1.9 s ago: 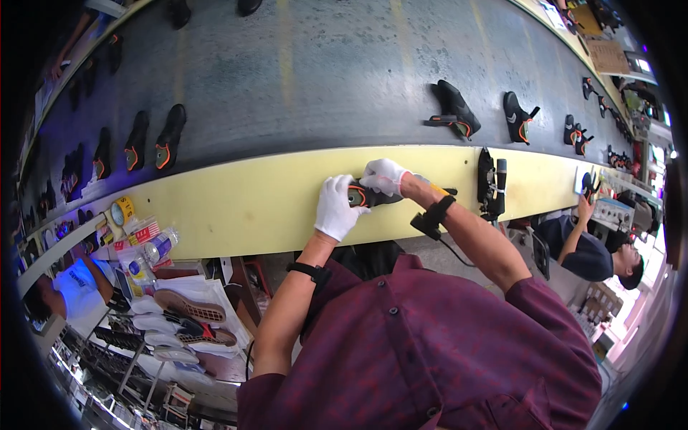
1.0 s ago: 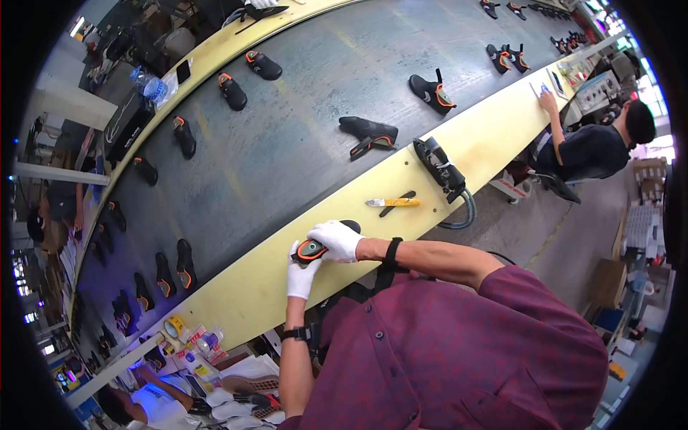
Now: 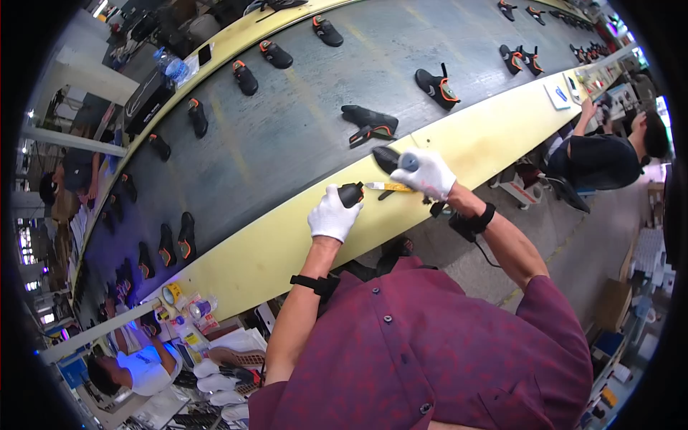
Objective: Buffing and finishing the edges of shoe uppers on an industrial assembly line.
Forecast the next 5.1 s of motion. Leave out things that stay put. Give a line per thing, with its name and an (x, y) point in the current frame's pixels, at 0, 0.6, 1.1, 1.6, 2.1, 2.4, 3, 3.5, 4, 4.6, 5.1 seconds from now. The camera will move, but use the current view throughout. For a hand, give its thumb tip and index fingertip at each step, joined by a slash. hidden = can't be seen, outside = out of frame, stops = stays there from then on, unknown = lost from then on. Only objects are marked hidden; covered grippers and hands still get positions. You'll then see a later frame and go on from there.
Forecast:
black shoe with orange trim: (349, 195) (333, 211) (305, 220) (221, 192) (224, 201) stops
black shoe with orange trim: (370, 121) (370, 121) (370, 121) (370, 121) (349, 122) (330, 192) (345, 202) (349, 201) (347, 202) stops
black steam iron with hose: (406, 170) (413, 177) (434, 159) (445, 157) stops
yellow-handled knife: (391, 187) (391, 187) (391, 187) (391, 187) (391, 187) (391, 187) (391, 185) (362, 196) (354, 197) (354, 201) (380, 192)
left hand: (360, 205)/(337, 192) (346, 223)/(326, 208) (309, 238)/(313, 241) (242, 207)/(234, 210) (291, 239)/(282, 233) (340, 228)/(313, 209) (333, 226)/(320, 200) (342, 222)/(330, 200) (343, 222)/(330, 202) (330, 209)/(330, 208) (332, 207)/(333, 204)
right hand: (392, 176)/(402, 170) (395, 179)/(413, 180) (419, 147)/(425, 134) (380, 142)/(371, 113) (354, 143)/(363, 138) (345, 211)/(349, 205) (401, 191)/(403, 183) (376, 199)/(371, 196) (368, 202)/(368, 201) (364, 211)/(362, 209) (371, 212)/(356, 205)

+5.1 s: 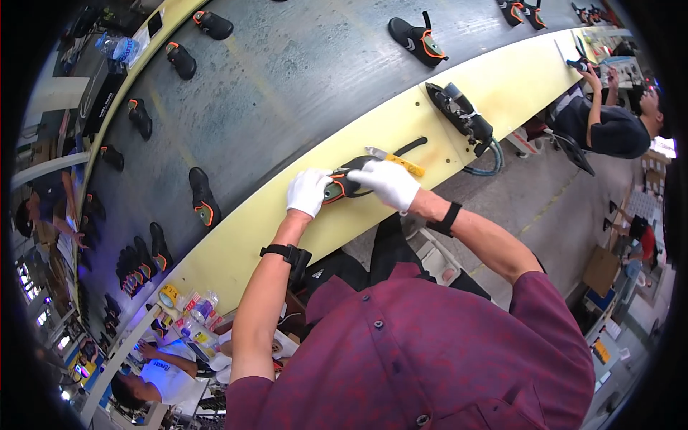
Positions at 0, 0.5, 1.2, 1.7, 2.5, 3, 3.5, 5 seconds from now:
black shoe with orange trim: (346, 181) (350, 180) (339, 185) (338, 184) (352, 177) (346, 185) (348, 183) (366, 168)
black steam iron with hose: (460, 115) (460, 115) (460, 115) (460, 115) (460, 115) (460, 115) (460, 115) (439, 119)
left hand: (327, 179)/(327, 175) (331, 188)/(329, 193) (361, 205)/(357, 206) (338, 207)/(326, 192) (353, 196)/(336, 179) (355, 191)/(337, 184) (357, 193)/(323, 173) (378, 175)/(347, 163)
right hand: (375, 184)/(357, 177) (365, 189)/(340, 180) (358, 187)/(347, 185) (355, 195)/(351, 189) (364, 194)/(363, 183) (340, 175)/(347, 171) (335, 168)/(342, 163) (427, 124)/(437, 121)

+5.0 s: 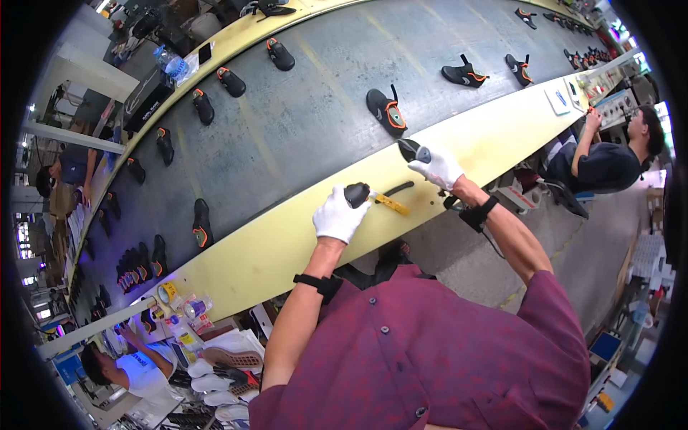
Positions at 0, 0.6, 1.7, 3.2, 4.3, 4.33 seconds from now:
black shoe with orange trim: (356, 195) (354, 202) (258, 181) (236, 192) stops
black shoe with orange trim: (386, 112) (386, 112) (376, 111) (324, 212) stops
black steam iron with hose: (424, 163) (390, 185) (442, 157) stops
yellow-handled knife: (389, 202) (389, 202) (389, 202) (384, 201) (337, 211) (335, 212)
left hand: (367, 204)/(343, 192) (360, 210)/(338, 197) (257, 191)/(248, 193) (316, 234)/(309, 211) (316, 224)/(310, 210) (312, 222)/(308, 211)
right hand: (411, 165)/(420, 163) (373, 184)/(387, 178) (401, 118)/(412, 109) (391, 209)/(396, 203) (346, 216)/(345, 212) (346, 217)/(344, 213)

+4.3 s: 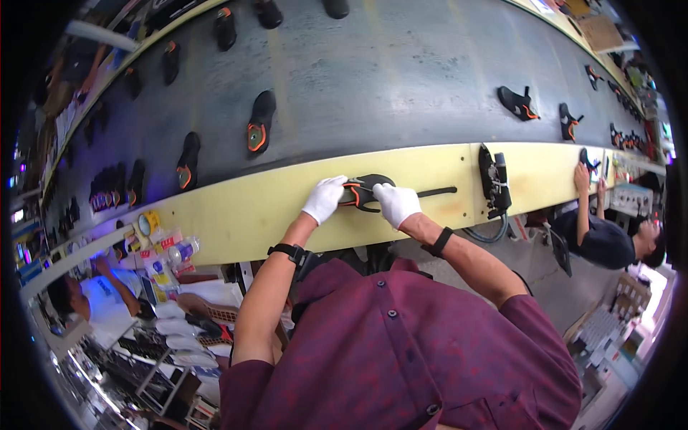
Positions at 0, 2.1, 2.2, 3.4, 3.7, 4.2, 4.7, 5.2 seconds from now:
black shoe with orange trim: (363, 190) (361, 193) (361, 194) (349, 193) (358, 191) (375, 188) (363, 189) (358, 190)
yellow-handled knife: (374, 192) (421, 190) stops
left hand: (344, 193)/(342, 179) (374, 219)/(367, 220) (374, 219)/(367, 220) (369, 205)/(362, 182) (369, 206)/(363, 185) (371, 201)/(362, 184) stops
right hand: (382, 201)/(383, 197) (372, 204)/(371, 191) (373, 204)/(373, 192) (370, 204)/(368, 198) (364, 206)/(368, 201) (383, 203)/(385, 191) (370, 181)/(376, 183) (376, 177)/(379, 181)

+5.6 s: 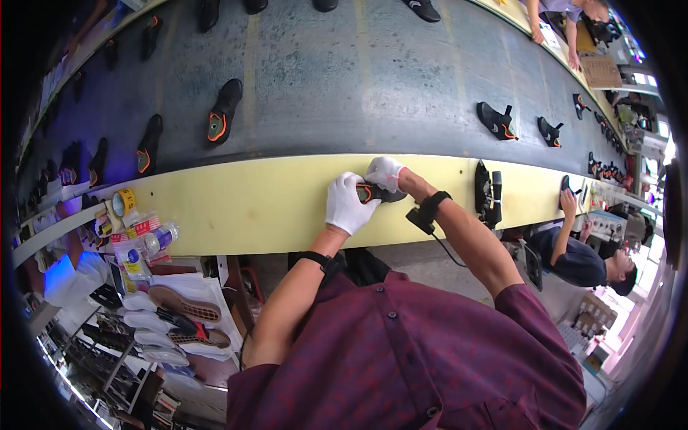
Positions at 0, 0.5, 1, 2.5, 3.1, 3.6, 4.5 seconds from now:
black shoe with orange trim: (376, 191) (390, 199) (402, 214) (456, 222) (381, 224) (310, 88) (279, 92)
black shoe with orange trim: (496, 120) (496, 120) (496, 120) (496, 120) (496, 120) (496, 120) (466, 109)
black steam iron with hose: (488, 193) (488, 193) (488, 193) (491, 232) (475, 197) (483, 197) (483, 197)
left hand: (376, 199)/(360, 178) (333, 204)/(319, 175) (358, 211)/(353, 182) (424, 218)/(414, 195) (355, 228)/(343, 213) (293, 111)/(283, 110) (336, 204)/(330, 208)
right hand: (367, 178)/(373, 182) (368, 190)/(371, 181) (368, 211)/(373, 182) (455, 217)/(459, 209) (452, 187)/(460, 182) (479, 151)/(487, 146) (456, 106)/(458, 106)

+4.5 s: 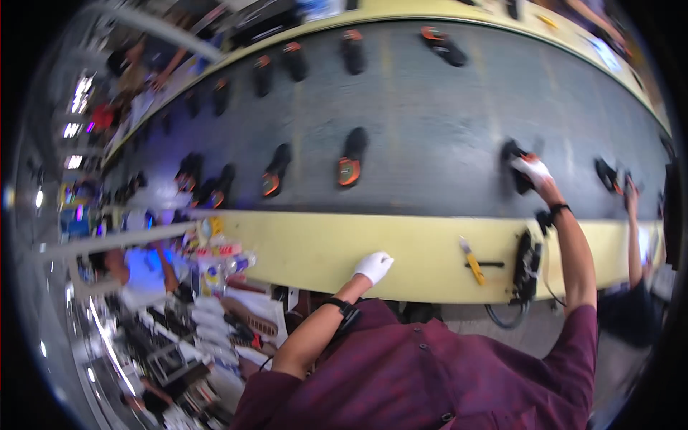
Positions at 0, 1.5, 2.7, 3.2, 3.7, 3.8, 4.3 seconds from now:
black shoe with orange trim: (520, 167) (429, 251) (431, 251) (415, 251) stops
left hand: (394, 258)/(390, 261) (401, 257)/(408, 227) (409, 258)/(415, 235) (430, 261)/(428, 274) (419, 276)/(418, 271) (418, 276)/(417, 270) (411, 258)/(416, 238)
right hand: (515, 161)/(519, 160) (466, 262)/(475, 259) (471, 259)/(470, 253) (429, 259)/(418, 255) (422, 268)/(423, 265) (421, 269)/(422, 267) (418, 259)/(420, 253)

